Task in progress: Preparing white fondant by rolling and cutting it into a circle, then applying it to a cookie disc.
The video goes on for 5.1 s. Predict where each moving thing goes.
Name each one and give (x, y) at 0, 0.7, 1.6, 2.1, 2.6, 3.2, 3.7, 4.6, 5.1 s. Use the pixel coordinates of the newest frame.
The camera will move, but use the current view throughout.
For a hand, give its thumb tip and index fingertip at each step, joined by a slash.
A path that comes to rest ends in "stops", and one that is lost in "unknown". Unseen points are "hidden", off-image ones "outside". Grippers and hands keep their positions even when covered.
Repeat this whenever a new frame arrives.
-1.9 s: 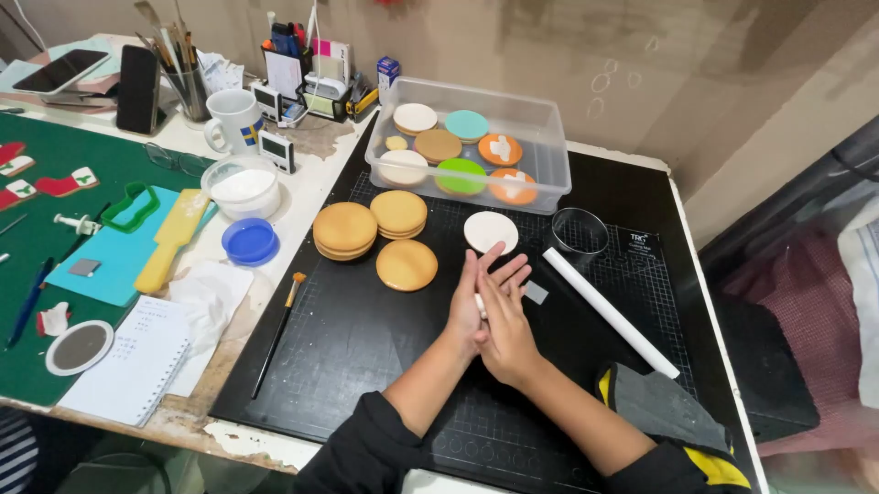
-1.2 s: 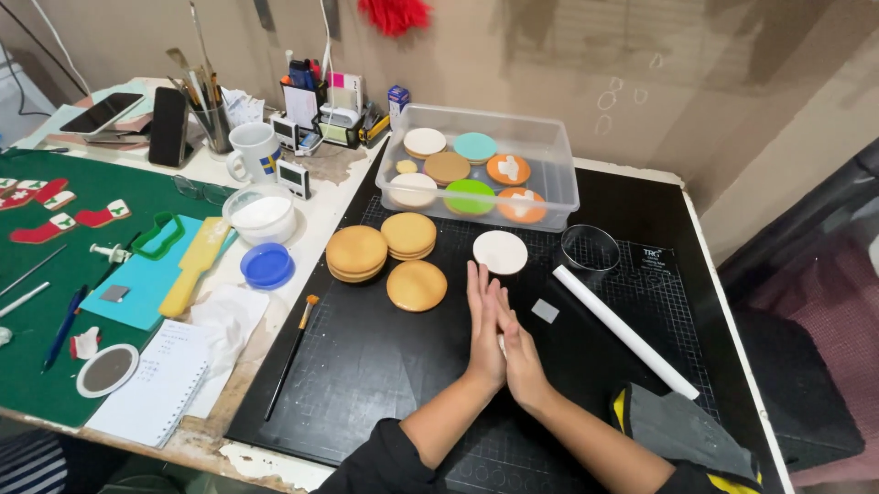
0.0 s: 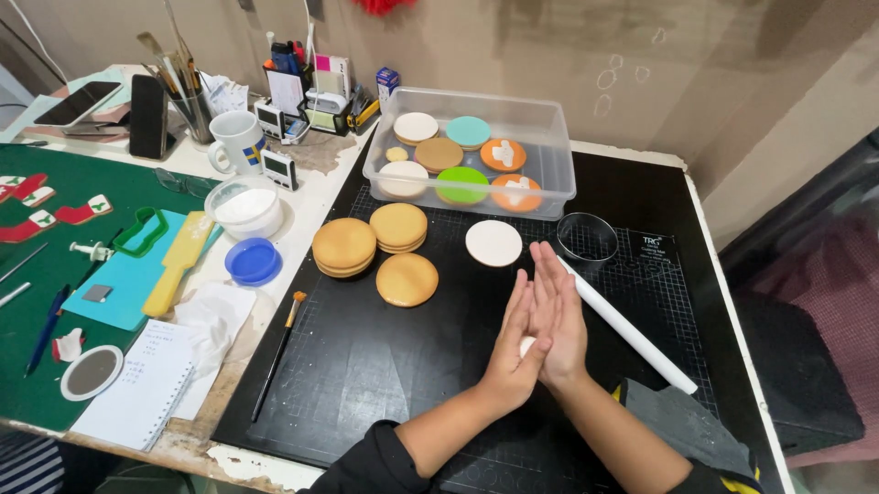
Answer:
white fondant piece: (527, 346) (520, 349) (517, 343) (525, 345) (530, 347) (529, 356) (490, 357) (372, 280) (357, 307)
grey and yellow cloth: (683, 429) (683, 429) (683, 429) (683, 429) (683, 429) (683, 429) (683, 429) (683, 429) (531, 425)
left hand: (547, 338)/(530, 288) (532, 335)/(489, 262) (527, 348)/(494, 268) (541, 368)/(516, 274) (471, 306)/(453, 247) (519, 338)/(508, 281) (519, 341)/(514, 281) (344, 254)/(368, 244) (344, 282)/(367, 254)

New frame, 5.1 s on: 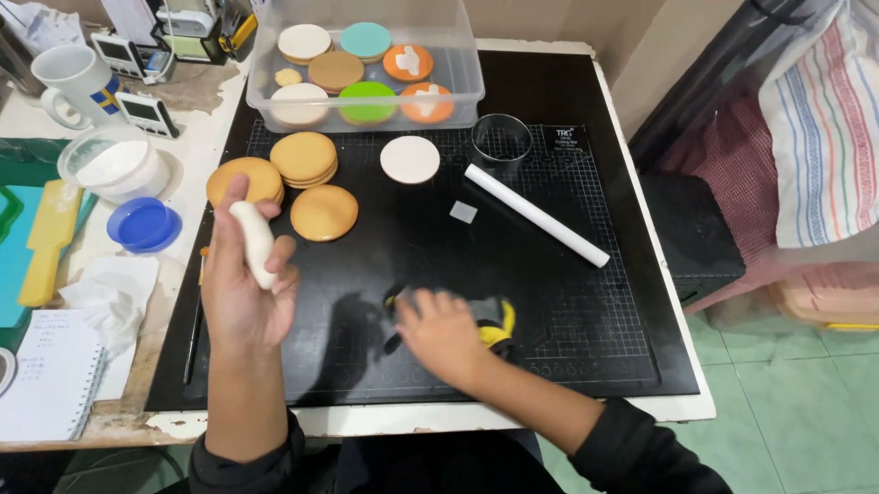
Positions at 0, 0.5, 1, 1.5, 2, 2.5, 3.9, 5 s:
white fondant piece: (255, 244) (440, 294) (428, 284) (443, 281) (428, 277) (428, 277) (422, 310) (442, 289)
white rolling pin: (536, 215) (536, 215) (529, 210) (513, 191) (506, 185) (479, 202) (521, 200) (477, 271)
grey and yellow cloth: (460, 322) (631, 206) (578, 147) stops
cookie topped with white fondant: (409, 159) (409, 159) (409, 159) (409, 159) (409, 159) (400, 152) (366, 155) (366, 155)
small grey square piece: (463, 211) (463, 211) (463, 211) (463, 211) (463, 211) hidden (498, 192) (499, 184)
left hand: (216, 214)/(242, 182) (443, 306)/(456, 281) (469, 226)/(460, 197) (463, 224)/(447, 188) (462, 218)/(464, 195) (426, 167)/(425, 119) (505, 302)/(496, 259) (415, 296)/(402, 303)
right hand: (397, 328)/(400, 302) (580, 160)/(591, 149) (522, 209)/(537, 192) (497, 205)/(498, 194) (489, 200)/(486, 189) (463, 211)/(460, 201) (498, 199)/(504, 180) (517, 262)/(532, 293)

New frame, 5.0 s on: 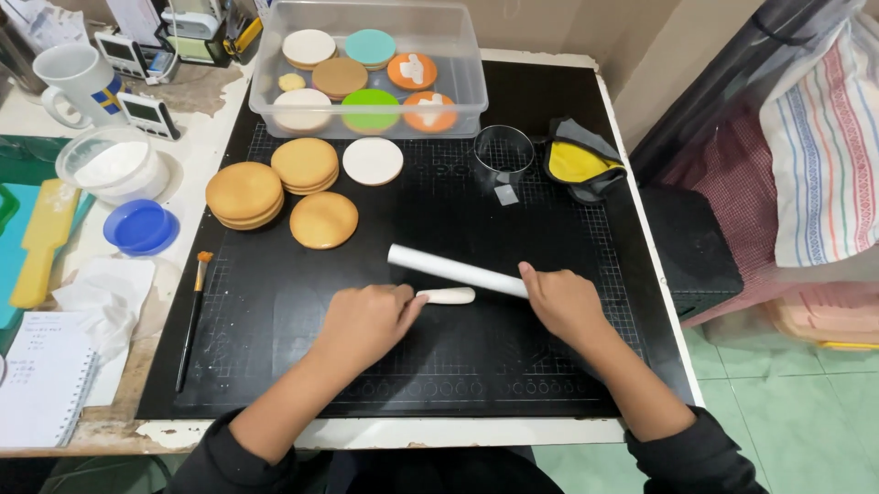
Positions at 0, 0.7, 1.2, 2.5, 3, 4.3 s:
white rolling pin: (481, 279) (457, 297) (458, 305) (439, 275) (439, 257) (444, 245)
left hand: (418, 301)/(405, 308) (422, 254)/(430, 222) (419, 265)/(427, 229) (396, 242)/(395, 202) (403, 255)/(414, 227) (471, 296)/(486, 257)
right hand: (522, 270)/(535, 302) (495, 281)/(502, 285) (492, 287)/(501, 288) (473, 243)/(479, 252) (474, 268)/(463, 248) (477, 259)/(473, 233)

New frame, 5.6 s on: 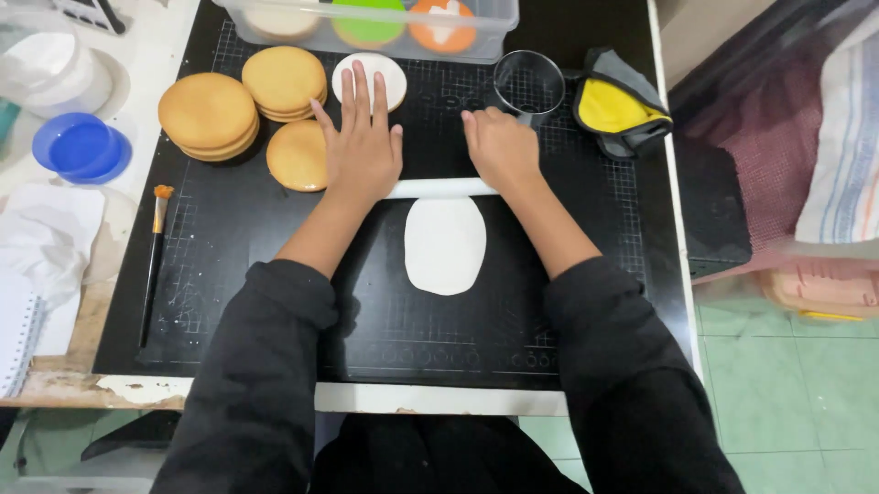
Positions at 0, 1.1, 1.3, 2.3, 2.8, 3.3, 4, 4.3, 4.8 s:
white rolling pin: (439, 188) (461, 220) (465, 189) (451, 233) (431, 272) (439, 276) (464, 250) (473, 285) (463, 262)
left hand: (397, 125)/(378, 73) (431, 169)/(417, 122) (429, 111)/(419, 61) (438, 158)/(441, 121) (402, 229)/(393, 201) (373, 300)/(382, 273) (427, 245)/(407, 212) (430, 319)/(425, 273) (378, 265)/(393, 245)
right hand: (465, 116)/(480, 140) (500, 178)/(508, 183) (499, 127)/(514, 156) (500, 228)/(509, 198) (471, 301)/(463, 267) (521, 281)/(494, 258) (503, 231)/(500, 203) (526, 287)/(512, 258) (535, 279)/(515, 250)

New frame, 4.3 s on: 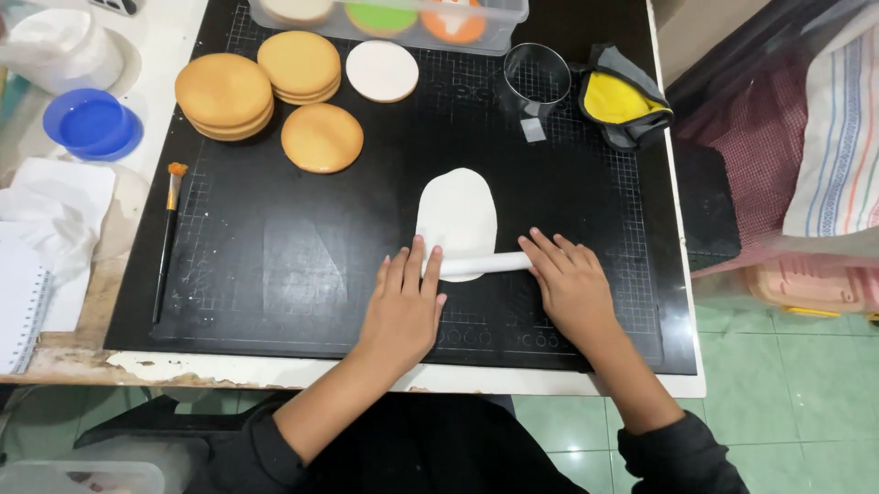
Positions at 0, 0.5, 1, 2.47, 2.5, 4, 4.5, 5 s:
white rolling pin: (483, 263) (473, 241) (459, 210) (467, 214) (474, 217) (472, 215) (447, 265) (421, 306)
left hand: (442, 295)/(438, 250) (392, 241)/(406, 222) (442, 116)/(440, 71) (434, 171)/(426, 125) (435, 170)/(425, 126) (442, 130)/(445, 95) (415, 216)/(408, 186) (370, 282)/(373, 246)
right hand: (533, 267)/(520, 238) (542, 259)/(524, 230) (507, 151)/(518, 124) (519, 179)/(517, 150) (511, 174)/(515, 146) (533, 178)/(528, 166) (485, 287)/(491, 252) (489, 336)/(441, 324)

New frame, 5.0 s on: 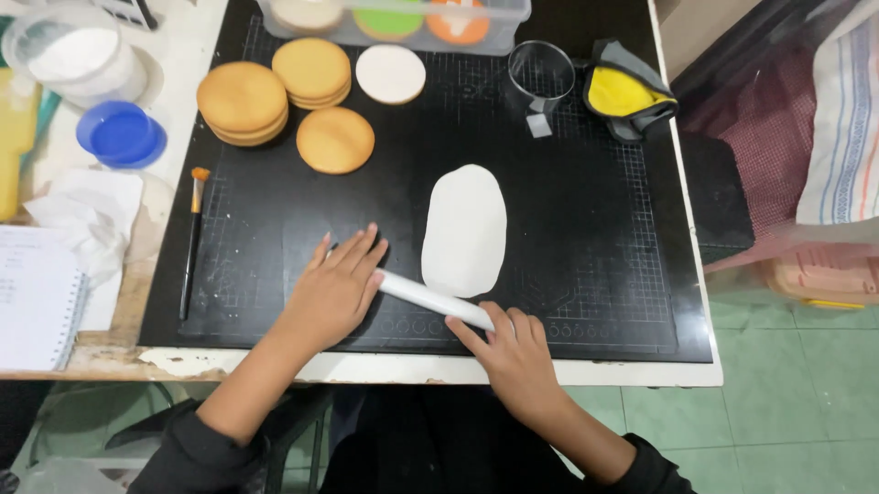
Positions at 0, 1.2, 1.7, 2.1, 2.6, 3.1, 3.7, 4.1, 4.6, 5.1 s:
white rolling pin: (433, 299) (486, 198) (471, 271) (474, 309) (464, 279) (466, 189) (472, 228) (461, 162) (456, 158) (492, 198)
left hand: (382, 277)/(384, 243) (467, 118)/(467, 80) (430, 240)/(412, 215) (410, 312)/(424, 281) (388, 293)/(430, 267) (432, 125)/(411, 78) (445, 263)/(437, 216) (433, 115)/(414, 73) (488, 261)/(504, 229) (432, 269)/(432, 242)
right hand: (499, 328)/(452, 316) (534, 146)/(540, 121) (517, 287)/(508, 252) (537, 330)/(503, 311) (529, 303)/(523, 269) (509, 126)/(518, 133) (504, 241)/(516, 204) (486, 104)/(501, 115) (499, 165)/(489, 143) (541, 239)/(539, 215)

